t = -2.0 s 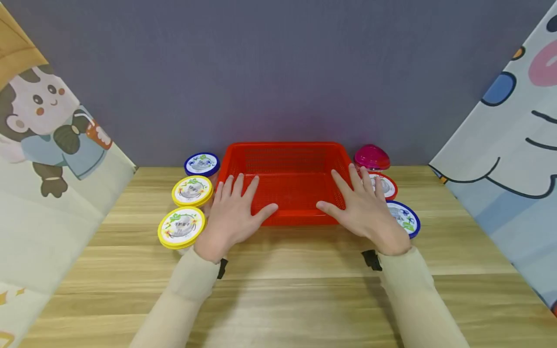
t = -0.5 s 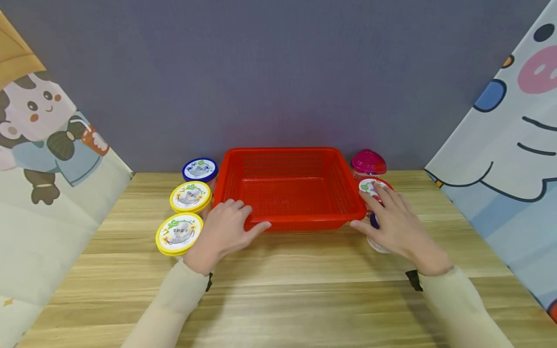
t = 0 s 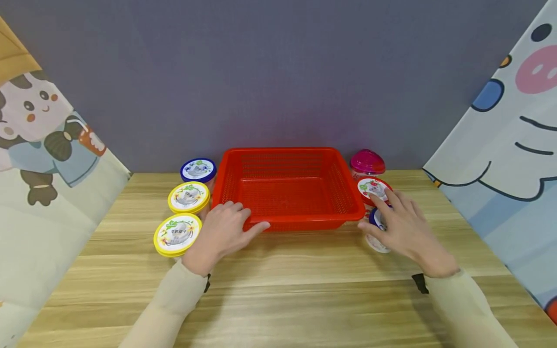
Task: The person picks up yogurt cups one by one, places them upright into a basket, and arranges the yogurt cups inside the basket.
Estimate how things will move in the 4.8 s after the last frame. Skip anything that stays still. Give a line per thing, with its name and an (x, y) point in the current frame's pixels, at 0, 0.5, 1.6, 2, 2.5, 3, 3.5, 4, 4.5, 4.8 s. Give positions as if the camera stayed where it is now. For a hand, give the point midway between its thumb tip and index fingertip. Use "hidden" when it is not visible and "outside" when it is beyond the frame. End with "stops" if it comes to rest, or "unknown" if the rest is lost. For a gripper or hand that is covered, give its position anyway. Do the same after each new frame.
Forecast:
yogurt cup with blue lid: (387, 231) (387, 231) (387, 231) (388, 232) (387, 229) (388, 223) (389, 215) (385, 206) (383, 192) (377, 188)
right hand: (368, 212) (372, 214) (371, 221) (374, 221) (375, 219) (376, 212) (378, 202) (375, 194) (374, 181) (368, 175)

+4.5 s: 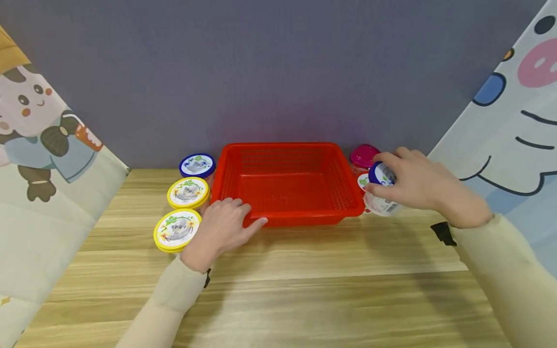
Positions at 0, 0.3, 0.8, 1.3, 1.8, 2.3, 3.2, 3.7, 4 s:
yogurt cup with blue lid: (386, 189) (379, 184) (368, 176) (353, 168) (343, 163) (333, 157) (321, 158) (320, 165) (318, 168)
right hand: (375, 176) (368, 170) (355, 163) (341, 155) (331, 149) (322, 142) (311, 141) (311, 150) (308, 154)

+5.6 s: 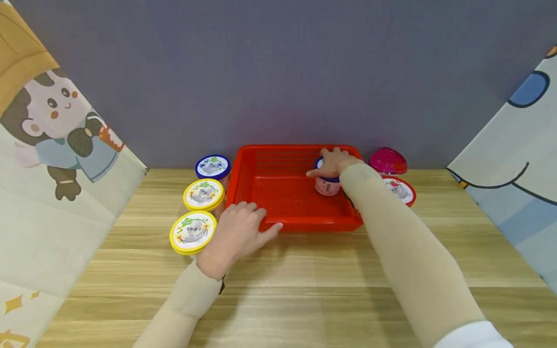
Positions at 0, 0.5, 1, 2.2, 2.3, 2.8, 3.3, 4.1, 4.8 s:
right hand: (319, 164) (319, 162) (318, 160) (334, 172) (337, 171) (357, 168) (380, 171) (396, 183) (388, 192)

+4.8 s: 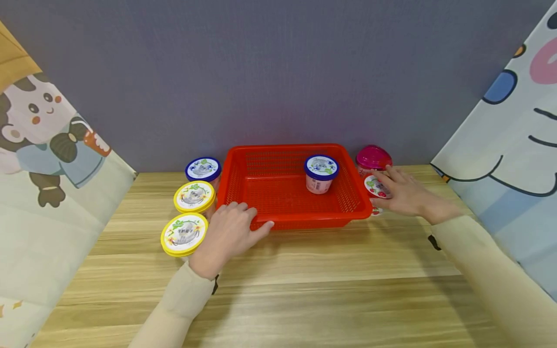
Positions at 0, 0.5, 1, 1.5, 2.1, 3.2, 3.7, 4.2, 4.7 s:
yogurt cup with red lid: (379, 194) (379, 194) (380, 196) (381, 199) (381, 199) (383, 198) (386, 195) (389, 189) (387, 184)
right hand: (375, 188) (371, 189) (371, 188) (366, 188) (365, 189) (367, 191) (376, 187) (378, 180) (377, 175)

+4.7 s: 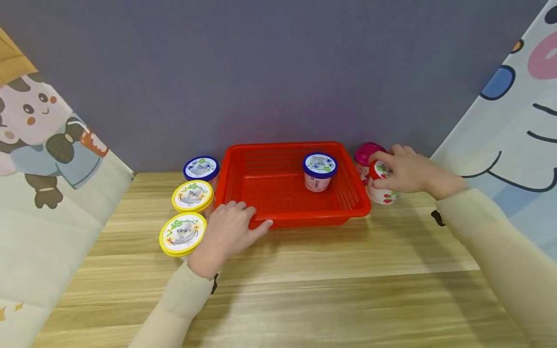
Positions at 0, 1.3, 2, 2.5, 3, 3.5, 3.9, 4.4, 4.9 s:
yogurt cup with red lid: (386, 182) (380, 166) (365, 164) (354, 167) (343, 175) (338, 184) (334, 191) stops
right hand: (376, 173) (371, 155) (354, 154) (342, 159) (330, 167) (326, 177) (323, 186) (323, 187) (319, 192)

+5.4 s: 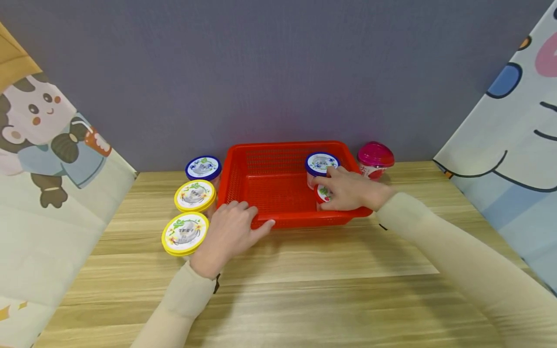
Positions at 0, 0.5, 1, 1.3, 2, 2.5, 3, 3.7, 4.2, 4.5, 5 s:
right hand: (318, 193) (315, 195) (313, 196) (314, 195) (315, 189) (321, 179) (330, 170) unknown

